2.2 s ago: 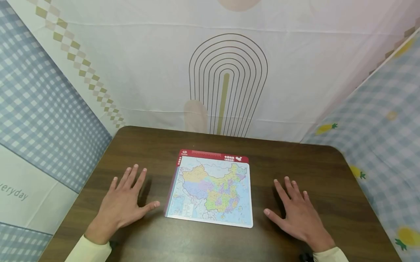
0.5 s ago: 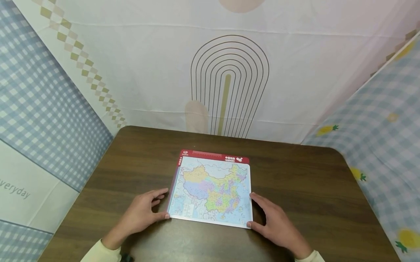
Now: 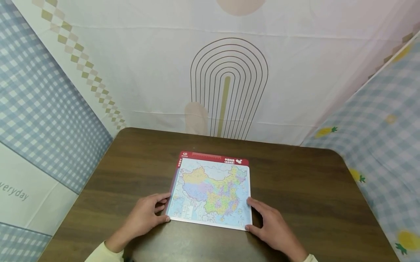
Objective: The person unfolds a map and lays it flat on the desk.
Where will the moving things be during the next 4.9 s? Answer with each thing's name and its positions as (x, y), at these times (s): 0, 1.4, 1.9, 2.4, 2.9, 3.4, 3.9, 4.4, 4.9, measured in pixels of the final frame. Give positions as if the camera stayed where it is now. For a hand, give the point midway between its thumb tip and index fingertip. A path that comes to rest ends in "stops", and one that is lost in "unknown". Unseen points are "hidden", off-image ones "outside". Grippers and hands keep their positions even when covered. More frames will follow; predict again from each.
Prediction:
left hand: (172, 206) (172, 208) (175, 213) (174, 213) (177, 219) (177, 214) (172, 193) (170, 171) (173, 160)
right hand: (247, 212) (246, 214) (248, 207) (248, 206) (250, 200) (246, 202) (215, 215) (192, 221) (182, 225)

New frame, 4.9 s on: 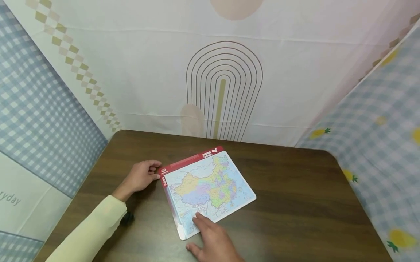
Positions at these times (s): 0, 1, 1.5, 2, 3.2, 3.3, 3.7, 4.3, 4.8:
left hand: (163, 169) (166, 170) (166, 171) (164, 174) (164, 196) (165, 199) (168, 204) (174, 212) (173, 210)
right hand: (192, 232) (188, 233) (189, 233) (194, 234) (216, 221) (218, 220) (225, 216) (234, 209) (228, 210)

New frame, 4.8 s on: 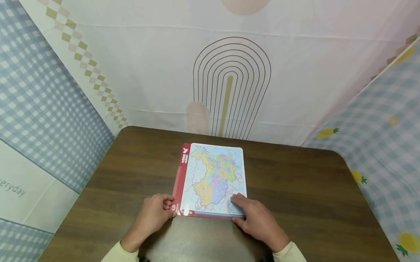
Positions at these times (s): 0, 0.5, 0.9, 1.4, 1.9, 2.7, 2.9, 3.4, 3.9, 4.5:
folding map of China with red border: (211, 180) (212, 181) (212, 180) (212, 180) (212, 181) (212, 181) (213, 180) (212, 181) (214, 180) (221, 182)
left hand: (177, 206) (177, 206) (177, 206) (177, 207) (178, 207) (177, 207) (177, 207) (177, 209) (173, 205) (164, 202)
right hand: (232, 208) (216, 207) (204, 207) (194, 207) (193, 208) (205, 209) (212, 208) (229, 211) (247, 194) (285, 194)

